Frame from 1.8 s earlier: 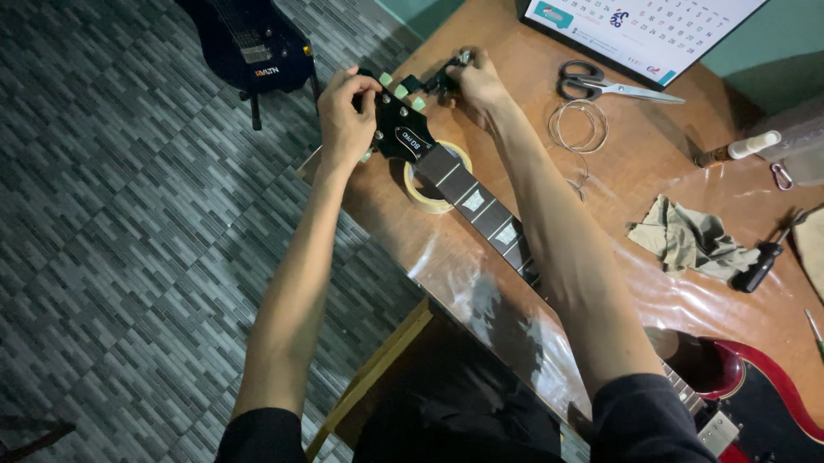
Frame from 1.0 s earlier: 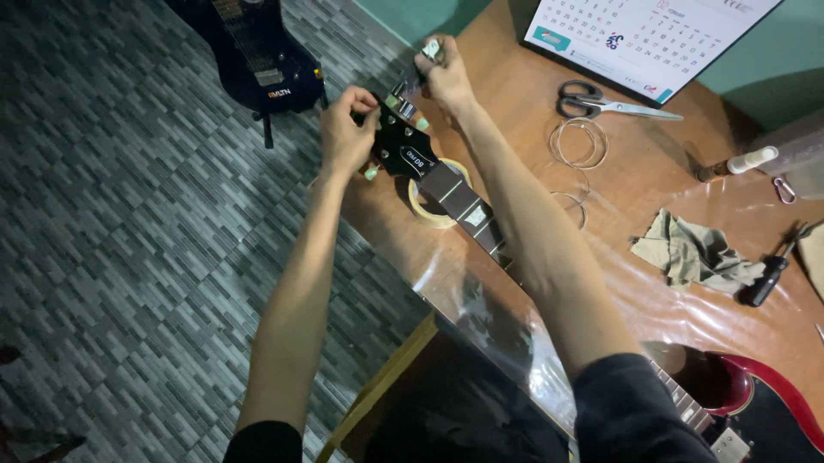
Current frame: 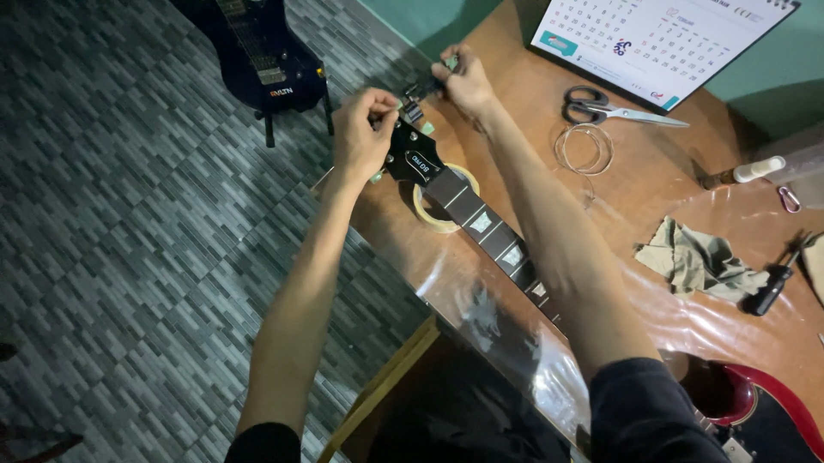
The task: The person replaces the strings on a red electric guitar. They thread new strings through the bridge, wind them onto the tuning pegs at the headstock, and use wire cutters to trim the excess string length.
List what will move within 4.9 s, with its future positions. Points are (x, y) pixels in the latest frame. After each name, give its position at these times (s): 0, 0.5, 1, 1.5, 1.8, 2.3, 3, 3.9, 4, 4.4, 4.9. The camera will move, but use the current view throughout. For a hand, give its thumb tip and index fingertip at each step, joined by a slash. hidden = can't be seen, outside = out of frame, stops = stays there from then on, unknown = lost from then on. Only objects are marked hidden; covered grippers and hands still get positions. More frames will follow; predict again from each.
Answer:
black string winder and cutter tool: (426, 86) (433, 85) (439, 99) (437, 94) (429, 83) (436, 96) (450, 107) (453, 80) (446, 78) (443, 87) (449, 107)
left hand: (396, 112)/(395, 108) (398, 121)/(399, 119) (393, 119)/(393, 113) (392, 120)/(390, 118) (395, 122)/(392, 118) (395, 122)/(391, 121) (390, 121)/(389, 117) stops
right hand: (435, 66)/(442, 59) (442, 66)/(446, 62) (447, 81)/(454, 78) (452, 84)/(459, 77) (431, 64)/(437, 57) (442, 83)/(443, 82) (457, 93)/(457, 92) (465, 53)/(473, 54) (454, 52)/(464, 58) (458, 62)/(459, 65) (468, 95)/(458, 92)

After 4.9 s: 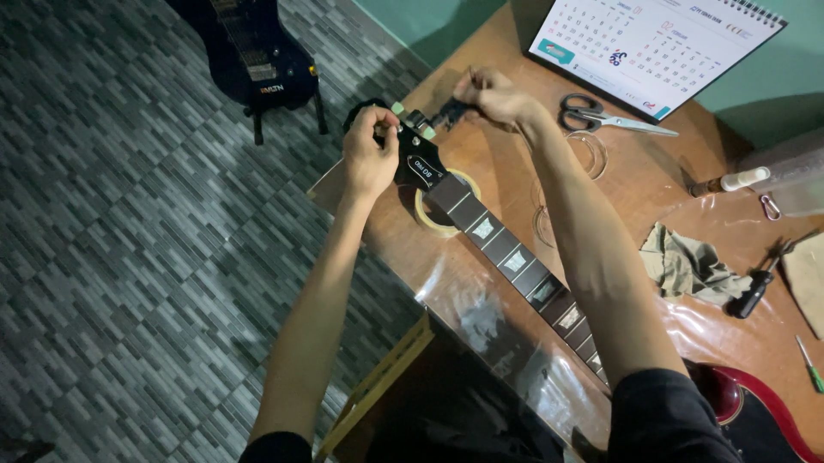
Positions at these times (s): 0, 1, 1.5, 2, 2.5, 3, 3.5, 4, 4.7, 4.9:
black string winder and cutter tool: (449, 112) (435, 94) (436, 99) (426, 92) (544, 121) (604, 355) (628, 373) (629, 382) hidden hidden
red electric guitar: (595, 363) (595, 363) (595, 363) (595, 363) (595, 363) (643, 382) (663, 394) (655, 403) (637, 395) (641, 404)
left hand: (390, 130)/(393, 123) (386, 127)/(391, 122) (385, 128)/(390, 120) (394, 126)/(393, 123) (430, 223)/(400, 203) (476, 228)/(418, 184) (467, 230)/(425, 189) (466, 229)/(433, 202) (431, 220)/(418, 235) (422, 242)/(401, 229)
right hand: (468, 101)/(458, 97) (441, 73)/(456, 105) (443, 81)/(446, 83) (439, 70)/(443, 76) (564, 97)/(562, 98) (586, 385)/(618, 336) (606, 405)/(642, 369) (613, 412)/(646, 379) (630, 413)/(672, 372) (679, 429)/(734, 412)

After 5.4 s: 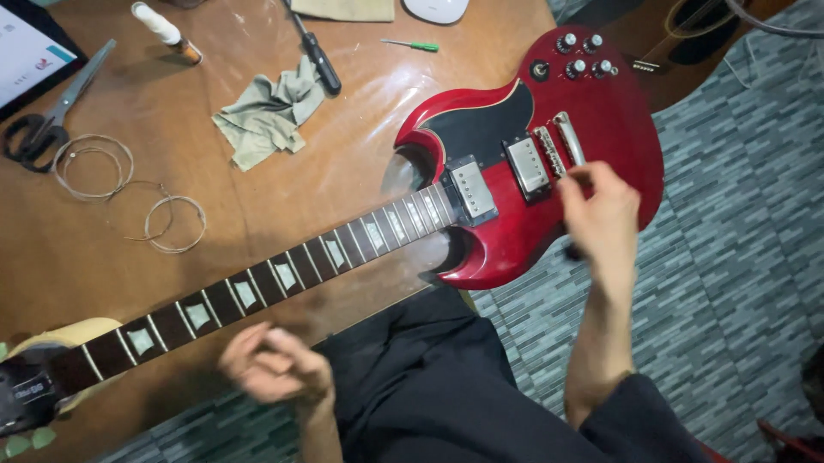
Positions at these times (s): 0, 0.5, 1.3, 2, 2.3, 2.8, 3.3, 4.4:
left hand: (268, 331)/(264, 334) (489, 179)/(493, 164) (521, 215)/(508, 161) outside outside outside outside outside
right hand: (561, 182)/(561, 177) (554, 138)/(554, 137) (584, 125)/(576, 121) outside outside outside outside outside

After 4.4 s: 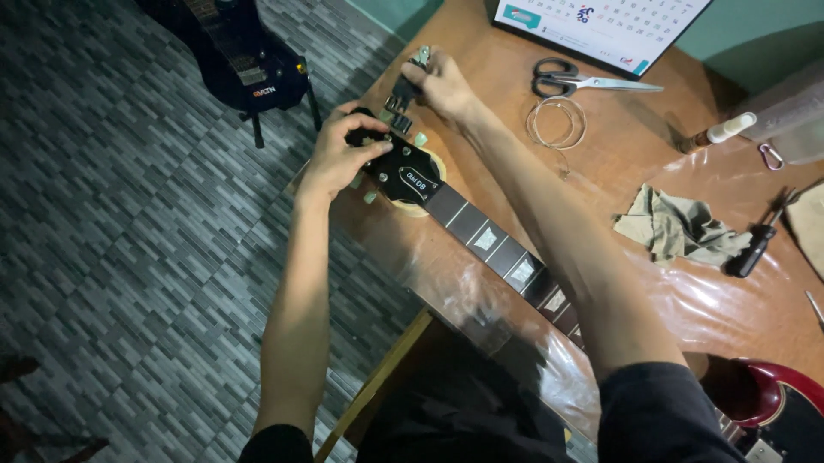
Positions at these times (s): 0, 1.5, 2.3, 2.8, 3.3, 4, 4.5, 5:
black string winder and cutter tool: (404, 90) (481, 123) stops
thin guitar string: hidden (587, 165) (716, 426) outside outside outside outside outside
left hand: (388, 146)/(385, 132) (474, 242)/(476, 234) (663, 386)/(661, 364) (612, 404)/(620, 389) outside (570, 442)/(601, 408) outside/(603, 443) (580, 421)/(585, 424)
right hand: (410, 66)/(417, 67) (593, 160)/(602, 162) (678, 362)/(682, 364) outside outside (692, 428)/(692, 429) (638, 430)/(654, 408) (628, 441)/(611, 452)

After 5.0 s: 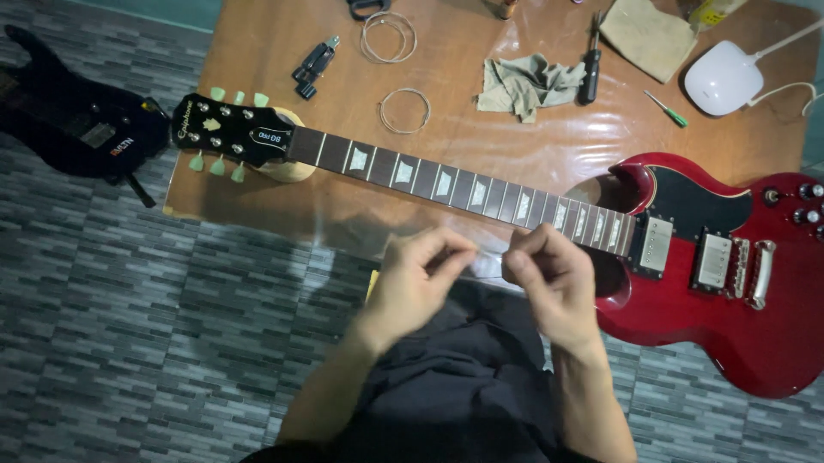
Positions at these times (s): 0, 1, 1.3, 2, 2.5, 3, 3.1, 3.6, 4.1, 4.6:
thin guitar string: (491, 253) (503, 242) (498, 250) (505, 234) (496, 246) (480, 286) (471, 298) (487, 297) (471, 263) (474, 258)
left hand: (474, 257)/(479, 257) (498, 309)/(503, 277) (491, 287)/(499, 268) (492, 267)/(487, 254) (482, 244)/(492, 234) (401, 278)/(451, 233) (342, 317)/(423, 226) (418, 259)/(418, 249) (440, 266)/(455, 235) (448, 238)/(459, 226)
right hand: (513, 249)/(508, 268) (531, 221)/(520, 235) (560, 223)/(544, 237) (584, 267)/(569, 276) (545, 214)/(532, 231) (548, 238)/(518, 224) (552, 248)/(522, 239) (570, 399)/(588, 396) (480, 279)/(467, 288) (496, 268)/(479, 272)

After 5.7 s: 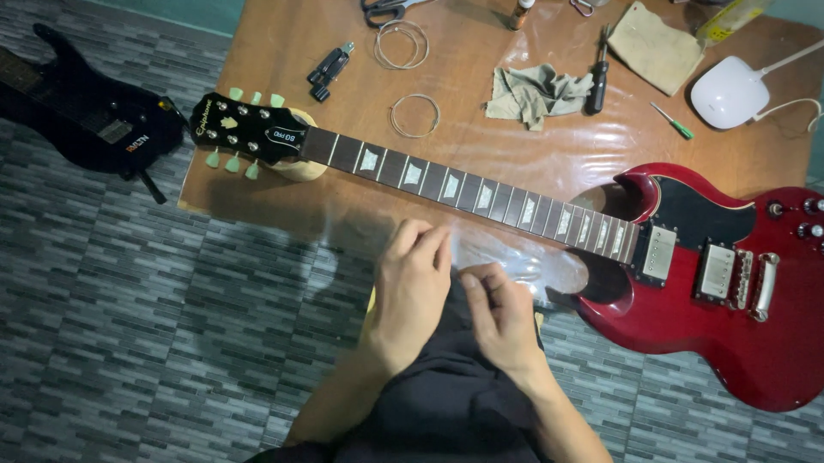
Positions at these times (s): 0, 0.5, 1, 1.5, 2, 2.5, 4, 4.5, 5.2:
thin guitar string: (455, 261) (483, 254) (460, 243) (498, 243) (475, 263) (466, 241) (459, 248) (489, 263) (555, 349)
left hand: (449, 236)/(450, 232) (459, 248)/(476, 219) (412, 192)/(428, 204) (447, 225)/(459, 239) (460, 255)/(475, 264) (421, 227)/(443, 217) (451, 234)/(434, 257) (483, 293)/(485, 268) (394, 295)/(400, 296)
right hand: (473, 276)/(462, 277) (502, 259)/(492, 269) (524, 270)/(494, 284) (551, 262)/(540, 240) (480, 265)/(472, 280) (493, 244)/(503, 207) (462, 258)/(464, 250) (501, 248)/(486, 236) (746, 426)/(726, 418)

